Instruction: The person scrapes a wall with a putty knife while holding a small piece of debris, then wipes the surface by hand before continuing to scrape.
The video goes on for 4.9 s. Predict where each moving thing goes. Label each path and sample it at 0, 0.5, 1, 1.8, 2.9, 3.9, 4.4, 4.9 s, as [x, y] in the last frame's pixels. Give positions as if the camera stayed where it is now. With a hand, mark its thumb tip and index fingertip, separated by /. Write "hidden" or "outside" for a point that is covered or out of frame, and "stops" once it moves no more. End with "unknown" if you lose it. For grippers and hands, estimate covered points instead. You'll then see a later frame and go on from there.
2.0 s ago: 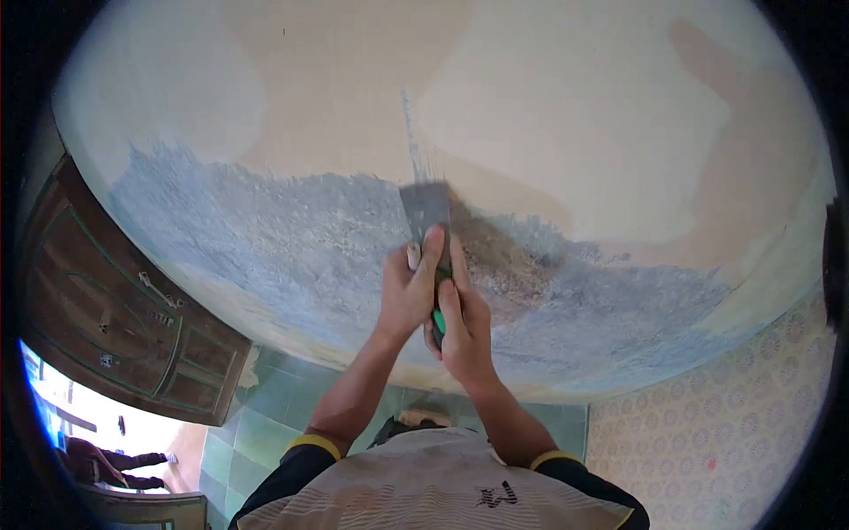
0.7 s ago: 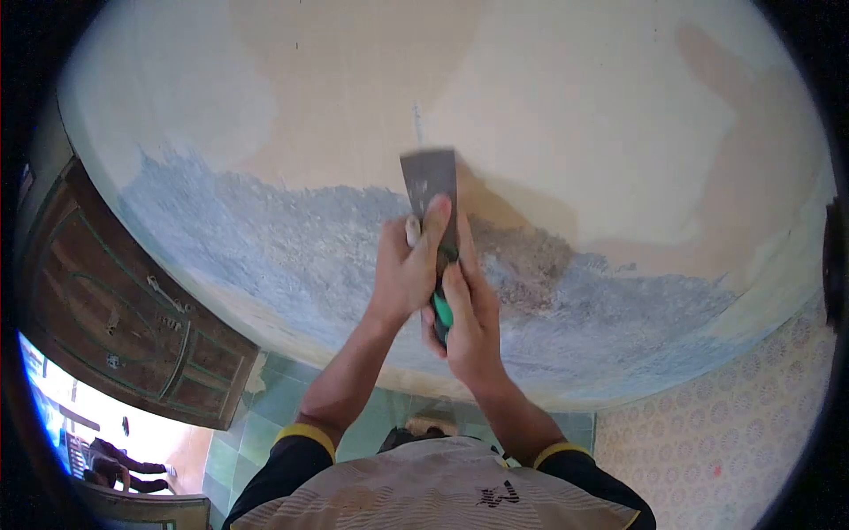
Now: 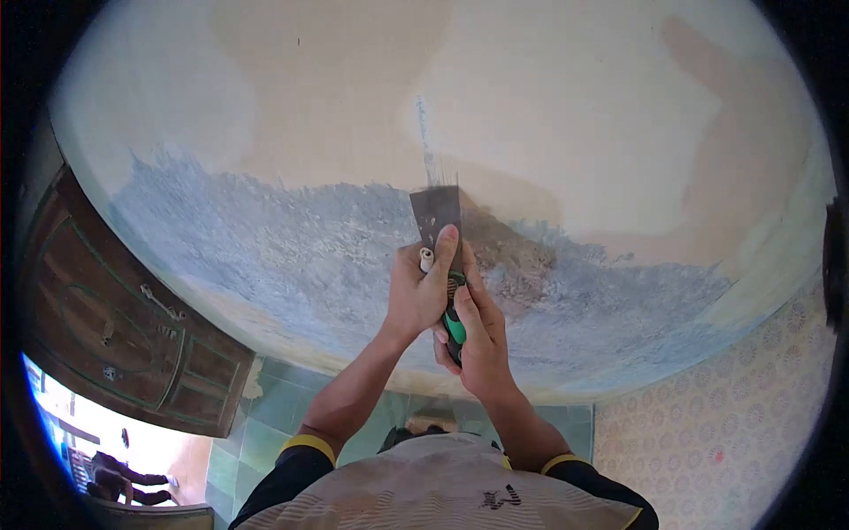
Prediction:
putty knife with green and black handle: [446, 265] [447, 255] [448, 270] [447, 262] [441, 248] [442, 276] stops
small rolled scrap of sandpaper: [426, 258] [429, 251] [430, 267] [425, 261] [415, 240] [417, 270] stops
left hand: [451, 224]/[452, 266] [456, 224]/[448, 267] [454, 233]/[452, 274] [451, 226]/[453, 266] [448, 218]/[446, 260] [445, 240]/[449, 279] [443, 242]/[442, 282] [447, 242]/[443, 284]
right hand: [465, 284]/[462, 242] [462, 283]/[461, 244] [464, 298]/[459, 263] [464, 289]/[458, 255] [454, 274]/[448, 243] [444, 324]/[463, 275] stops

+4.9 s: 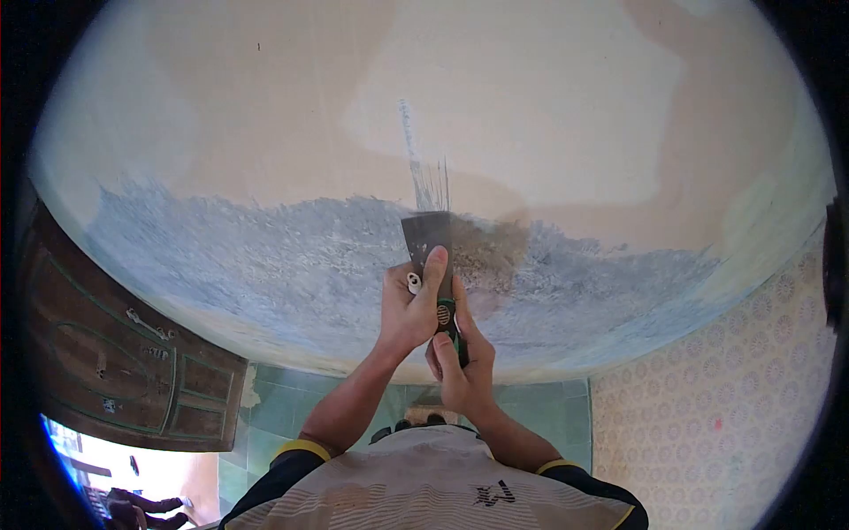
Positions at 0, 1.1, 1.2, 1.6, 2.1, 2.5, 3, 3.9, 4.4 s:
left hand: [440, 252]/[437, 294] [442, 253]/[439, 293] [439, 240]/[439, 284] [437, 254]/[439, 295] [438, 244]/[442, 284] [442, 245]/[448, 286] [438, 265]/[440, 293] [432, 278]/[453, 238] [420, 271]/[448, 231]

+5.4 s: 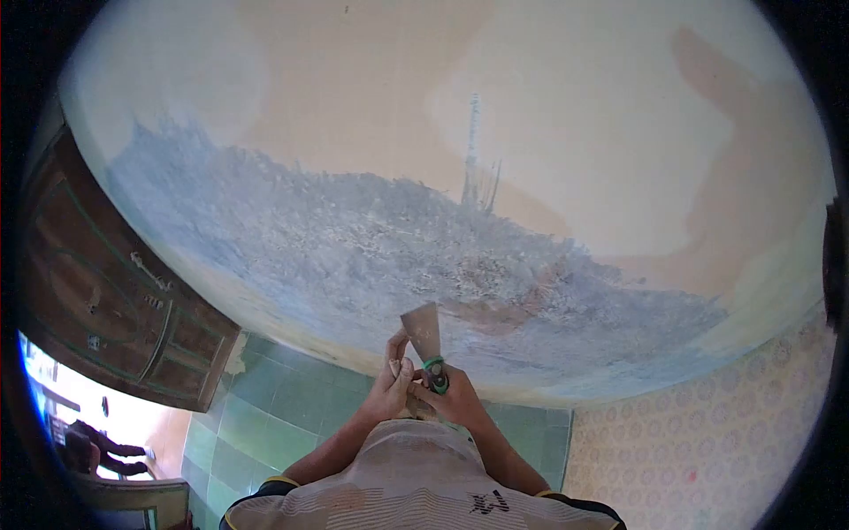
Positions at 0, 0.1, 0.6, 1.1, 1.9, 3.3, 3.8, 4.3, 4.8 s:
putty knife with green and black handle: [430, 351] [435, 353] [476, 350] [507, 341] [503, 351] [571, 340] [589, 335] [584, 327] [582, 324]
small rolled scrap of sandpaper: [395, 367] [395, 367] [430, 373] [466, 78] [397, 235] [428, 363] [467, 357] [553, 304] [573, 308]
left hand: [404, 357]/[405, 328] [401, 358]/[405, 335] [431, 387]/[427, 381] [420, 126]/[426, 96] [402, 256]/[410, 240] [442, 365]/[436, 368] [490, 356]/[492, 353] [572, 310]/[577, 323] [584, 307]/[595, 329]
right hand: [411, 388]/[419, 381] [412, 387]/[418, 373] [445, 383]/[458, 382] [473, 368]/[485, 373] [498, 374]/[491, 380] [565, 366]/[574, 346] [577, 362]/[601, 337] [570, 352]/[599, 328] [561, 352]/[584, 328]

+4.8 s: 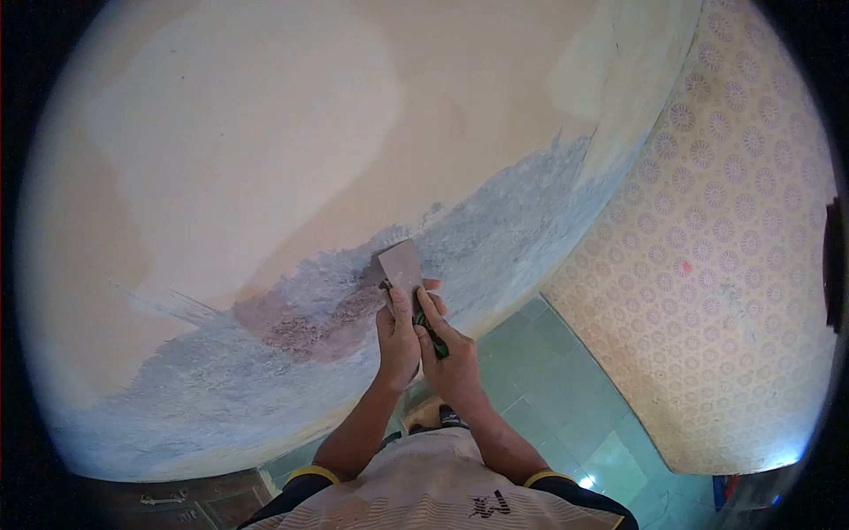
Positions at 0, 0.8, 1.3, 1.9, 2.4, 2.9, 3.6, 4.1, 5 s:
putty knife with green and black handle: [414, 297] [434, 281] [444, 268] [451, 262] [474, 229] [494, 229] [462, 261] [420, 302] [382, 322]
small rolled scrap of sandpaper: [387, 294] [414, 282] [423, 269] [429, 258] [457, 227] [478, 221] hidden hidden hidden
left hand: [393, 288]/[434, 287] [425, 277]/[451, 289] [442, 272]/[461, 282] [437, 259]/[464, 274] [468, 229]/[477, 253] [497, 224]/[506, 241] [449, 247]/[486, 266] [384, 291]/[436, 304] [329, 302]/[387, 301]
right hand: [420, 334]/[421, 295] [441, 312]/[452, 269] [450, 309]/[459, 263] [458, 295]/[467, 251] [475, 265]/[482, 223] [497, 259]/[504, 219] [471, 293]/[474, 251] [431, 338]/[429, 291] [402, 360]/[404, 321]

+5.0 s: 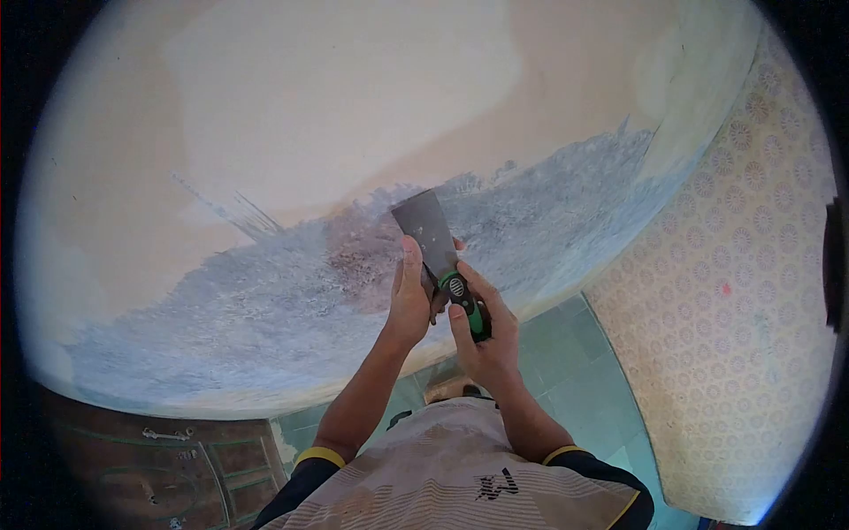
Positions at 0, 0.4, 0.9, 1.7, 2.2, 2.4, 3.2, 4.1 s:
putty knife with green and black handle: [443, 265] [459, 252] [454, 258] [457, 256] [458, 254] [450, 252] [461, 255] [465, 250]
left hand: [395, 237]/[450, 248] [419, 228]/[473, 241] [418, 233]/[460, 243] [416, 229]/[469, 245] [417, 226]/[468, 240] [414, 224]/[459, 243] [427, 222]/[466, 238] [426, 226]/[472, 238]
right hand: [456, 306]/[465, 267] [467, 288]/[474, 257] [465, 296]/[474, 263] [467, 294]/[475, 264] [466, 290]/[472, 265] [456, 289]/[463, 264] [468, 288]/[475, 263] [480, 286]/[483, 260]

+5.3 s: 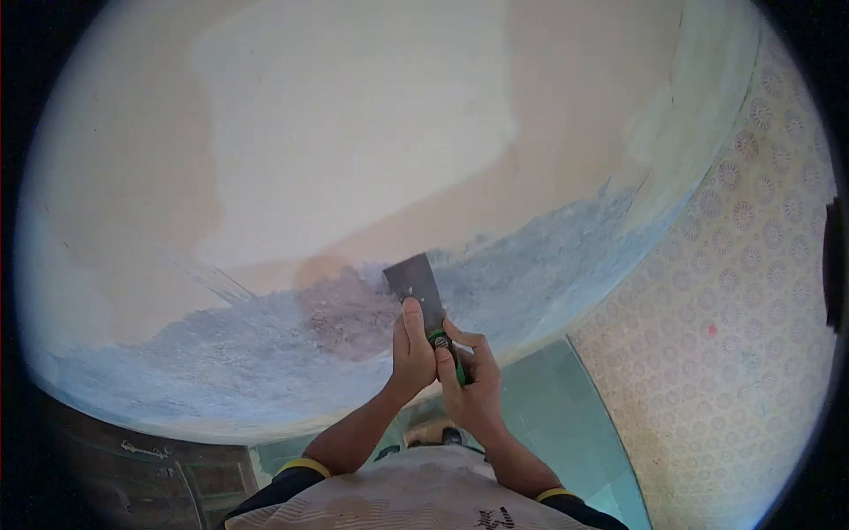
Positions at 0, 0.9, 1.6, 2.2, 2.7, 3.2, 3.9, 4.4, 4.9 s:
putty knife with green and black handle: [431, 319] [426, 328] [429, 323] [431, 333] [430, 324] [425, 319] [424, 347] [430, 345] [423, 329]
left hand: [408, 304]/[438, 310] [404, 304]/[431, 311] [404, 297]/[436, 313] [405, 302]/[438, 322] [420, 304]/[449, 324] [416, 297]/[442, 322] [416, 321]/[440, 335] [421, 320]/[447, 346] [418, 314]/[440, 336]
right hand: [444, 349]/[450, 325] [436, 356]/[440, 330] [442, 356]/[447, 330] [442, 365]/[446, 338] [439, 361]/[446, 332] [432, 352]/[438, 330] [430, 391]/[440, 347] [438, 375]/[451, 333] [435, 369]/[441, 326]

